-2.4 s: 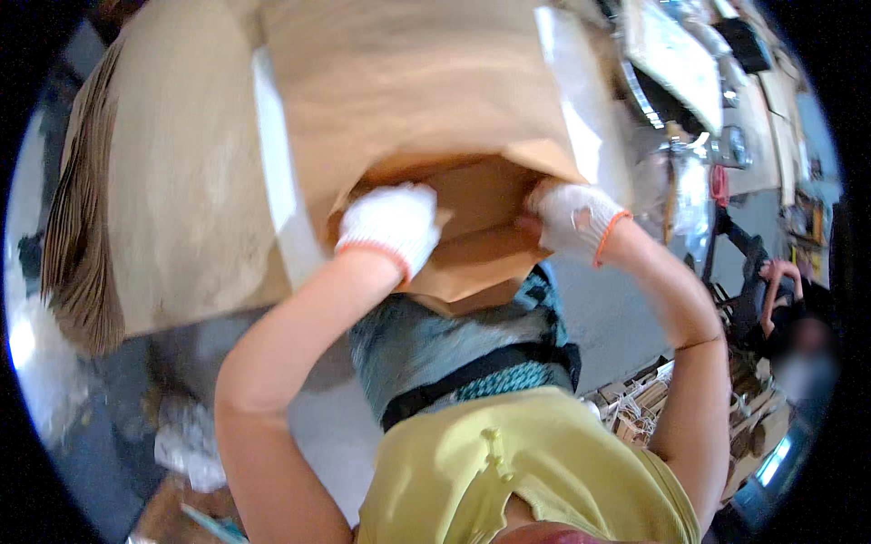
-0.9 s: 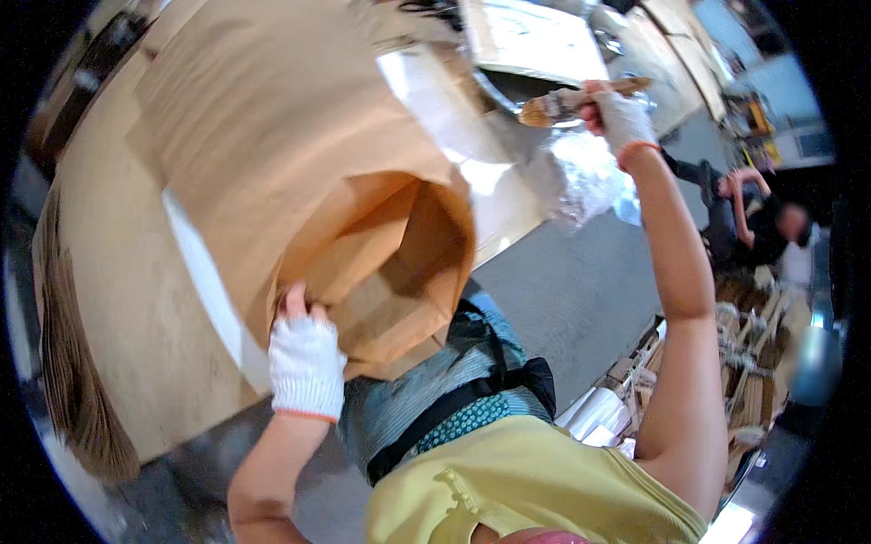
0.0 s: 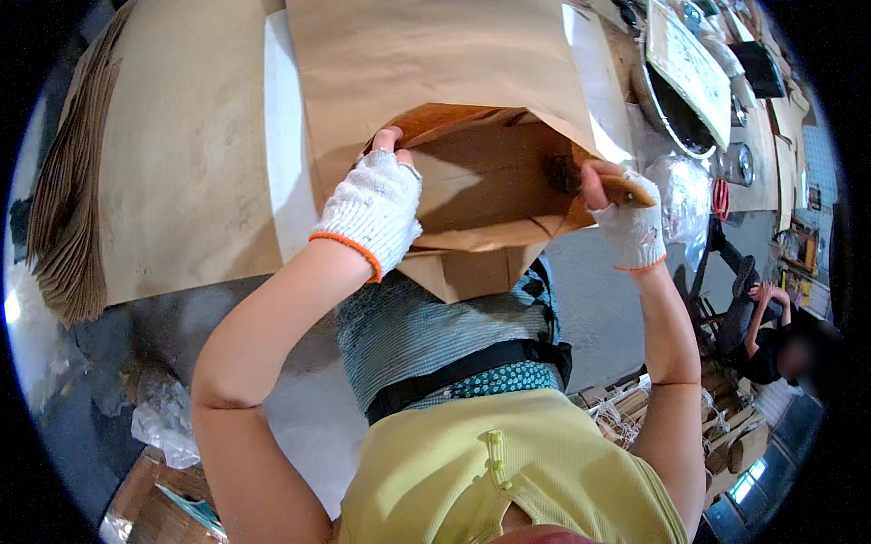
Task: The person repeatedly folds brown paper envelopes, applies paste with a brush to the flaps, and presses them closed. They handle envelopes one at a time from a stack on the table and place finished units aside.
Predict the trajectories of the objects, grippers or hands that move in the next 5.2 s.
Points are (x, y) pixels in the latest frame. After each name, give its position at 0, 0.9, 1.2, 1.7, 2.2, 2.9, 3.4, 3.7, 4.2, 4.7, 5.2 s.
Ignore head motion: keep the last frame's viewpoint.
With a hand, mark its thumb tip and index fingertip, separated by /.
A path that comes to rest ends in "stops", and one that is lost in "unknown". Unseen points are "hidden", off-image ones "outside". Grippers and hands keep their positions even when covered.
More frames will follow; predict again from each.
brown paper envelope: (438, 88) (433, 75) (448, 74) (448, 56) (421, 64) (418, 88) (426, 74) (434, 71) (428, 67) (420, 71) (426, 51)
wooden-handled paste brush: (599, 182) (554, 182) (535, 192) (601, 107) (490, 102) (519, 174) (520, 260) (513, 266) (518, 242) (507, 119) (437, 129)
left hand: (406, 195)/(392, 152) (432, 149)/(416, 143) (424, 140)/(410, 136) (412, 130)/(402, 119) (420, 189)/(361, 135) (380, 183)/(381, 124) (385, 115)/(381, 71) (384, 114)/(381, 80) (381, 117)/(375, 72) (386, 187)/(381, 141) (389, 188)/(372, 138)
right hand: (584, 175)/(579, 168) (542, 164)/(532, 170) (519, 194)/(525, 195) (632, 110)/(611, 88) (514, 97)/(489, 87) (531, 172)/(512, 173) (525, 284)/(513, 265) (510, 290)/(501, 265) (509, 267)/(485, 221) (501, 100)/(492, 116) (430, 138)/(419, 119)

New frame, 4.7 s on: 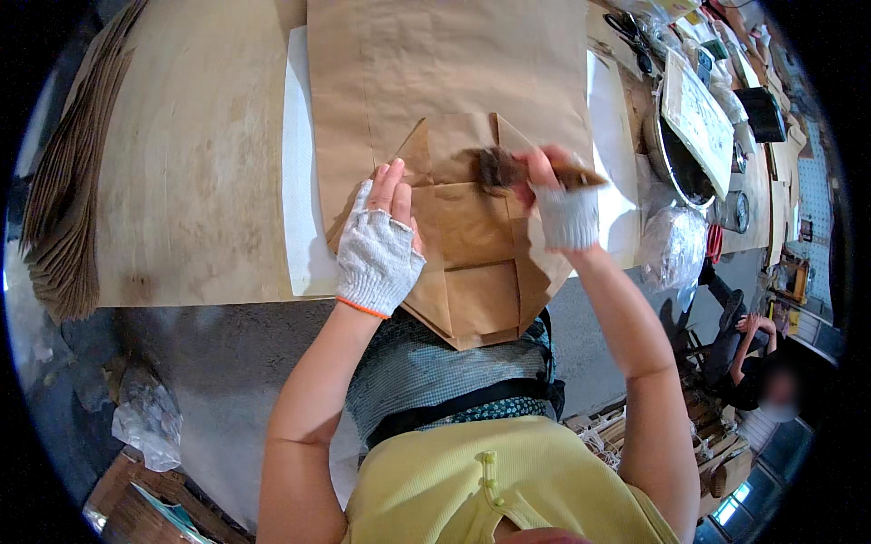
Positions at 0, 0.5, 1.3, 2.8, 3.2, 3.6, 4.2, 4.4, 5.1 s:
brown paper envelope: (449, 109) (458, 88) (449, 105) (463, 111) (455, 113) (470, 109) (456, 72) (328, 33) (179, 158)
wooden-handled paste brush: (531, 170) (462, 174) (686, 242) stops
left hand: (403, 222)/(404, 177) (407, 224)/(395, 173) (387, 195)/(374, 170) (420, 278)/(419, 249) (425, 211)/(421, 199) (441, 255)/(433, 194) (429, 239)/(458, 196) (272, 160)/(251, 148) (270, 200)/(238, 189)
right hand: (526, 149)/(514, 162) (454, 180)/(445, 160) (541, 185)/(538, 167) (529, 236)/(540, 232) (509, 201)/(528, 191) (481, 218)/(483, 194) (594, 177)/(590, 169) (578, 191)/(583, 178) (559, 194)/(559, 161)

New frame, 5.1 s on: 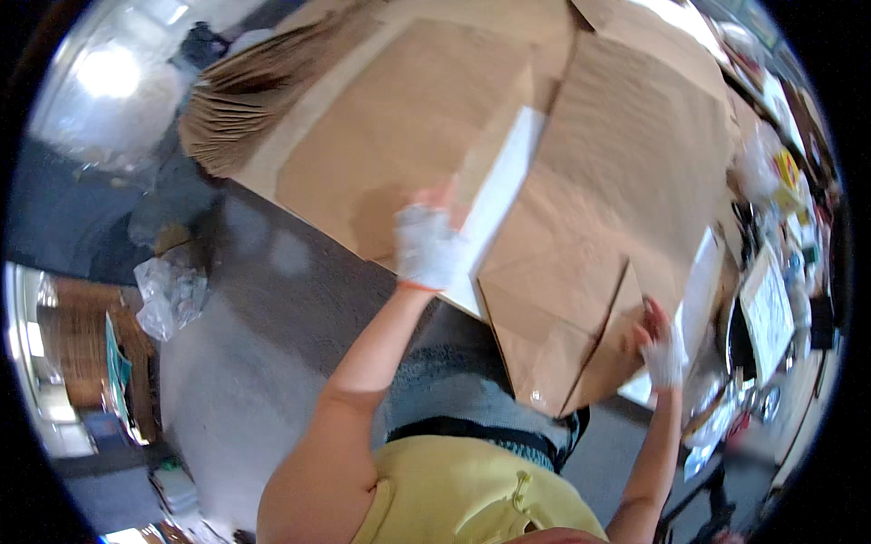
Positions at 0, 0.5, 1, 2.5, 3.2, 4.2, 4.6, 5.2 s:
brown paper envelope: (401, 136) (443, 143) stops
brown paper envelope: (619, 190) (606, 230) (628, 244) (623, 234) (615, 261) (624, 252) (644, 228) (662, 229)
wooden-handled paste brush: (714, 415) (714, 415) (714, 415) (714, 415) (714, 415) (714, 415) (722, 394) (746, 376)
left hand: (449, 214)/(433, 190) (545, 354)/(576, 303) (527, 301)/(549, 265) (566, 252)/(561, 251) (533, 314)/(529, 299) (542, 314)/(540, 301) (505, 323)/(515, 298) (506, 342)/(517, 340)
right hand: (640, 330)/(651, 305) (582, 364)/(594, 314) (642, 349)/(649, 335) (585, 293)/(601, 284) (631, 367)/(634, 358) (619, 378)/(621, 366) (719, 406)/(726, 390) (757, 363)/(745, 371)

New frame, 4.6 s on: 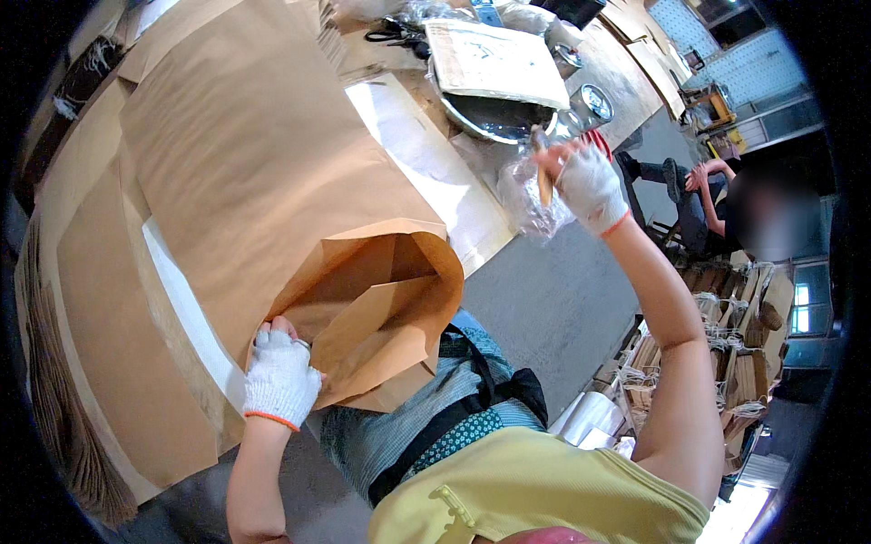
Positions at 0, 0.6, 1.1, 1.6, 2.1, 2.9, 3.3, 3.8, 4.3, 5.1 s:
brown paper envelope: (279, 190) (276, 180) (279, 229) (291, 243) (292, 240) (287, 234) (288, 228) (285, 240) (280, 253) (284, 237)
wooden-handled paste brush: (542, 163) (546, 119) (488, 168) (349, 327) (440, 214) (365, 315) (444, 252) (345, 214) (312, 230) (386, 357)
left hand: (317, 375)/(296, 354) (331, 389)/(331, 383) (310, 368)/(288, 334) (314, 350)/(287, 313) (319, 360)/(305, 325) (314, 278)/(302, 278) (297, 279)/(288, 277) (277, 300)/(242, 278) (349, 290)/(277, 270) (271, 274)/(242, 237)
right hand: (554, 171)/(541, 156) (542, 100)/(541, 117) (493, 131)/(486, 150) (358, 320)/(357, 307) (426, 215)/(422, 215) (367, 309)/(371, 307) (435, 238)/(429, 239) (359, 192)/(341, 188) (327, 218)/(311, 209) (411, 359)/(400, 352)

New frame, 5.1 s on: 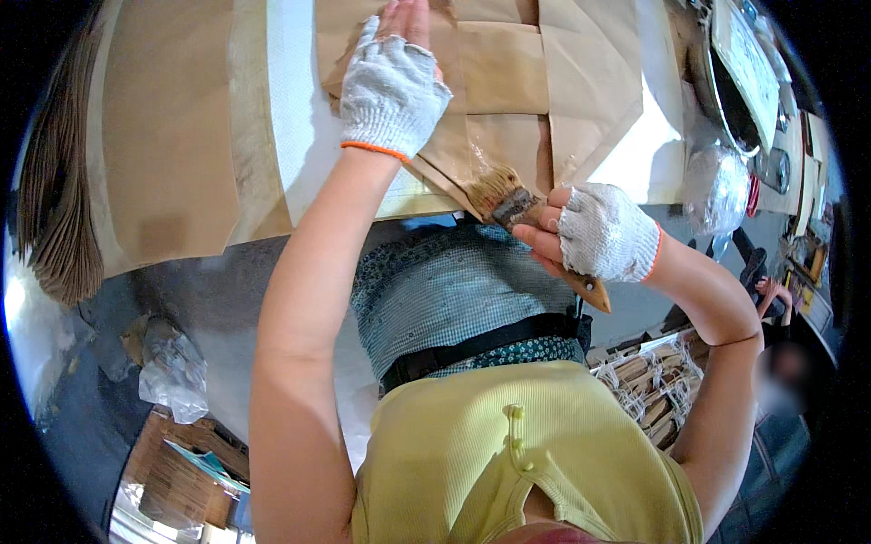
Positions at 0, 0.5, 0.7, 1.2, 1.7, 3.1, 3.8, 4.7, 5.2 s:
brown paper envelope: (476, 27) (482, 46) (485, 49) (478, 16) (460, 8) (471, 33) (474, 55) (467, 38) (467, 35)
wooden-handled paste brush: (538, 231) (547, 257) (616, 195) (521, 248) (535, 50) (723, 182) stops
left hand: (426, 57)/outside (417, 55)/(422, 10) (414, 47)/(408, 3) (422, 68)/(415, 18) (421, 134)/(408, 86) (388, 145)/(408, 114) (424, 209)/(440, 183) (479, 169)/(464, 94) (396, 160)/(397, 121)
right hand: (541, 246)/(537, 231) (546, 258)/(544, 245) (593, 212)/(586, 199) (525, 245)/(509, 228) (532, 30)/(519, 52) (595, 125)/(582, 94) (576, 170)/(581, 168) (540, 112)/(547, 93) (495, 155)/(489, 93)

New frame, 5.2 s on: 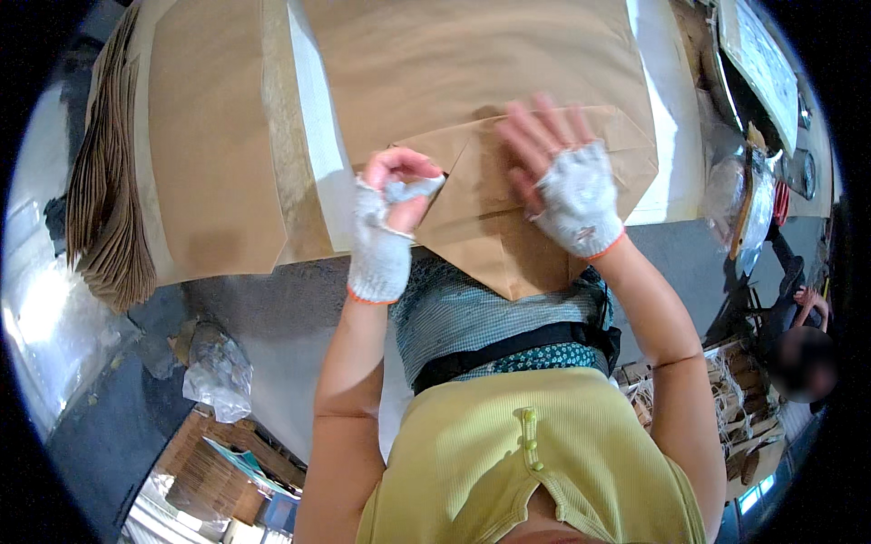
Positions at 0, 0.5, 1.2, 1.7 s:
brown paper envelope: (476, 68) (485, 59) outside (198, 137)
left hand: (418, 196)/(418, 160) (418, 198)/(385, 145) (242, 132)/(235, 126) (215, 240)/(213, 248)
right hand: (514, 181)/(502, 123) (597, 167)/(611, 115) (640, 135)/(632, 136) (649, 143)/(645, 133)

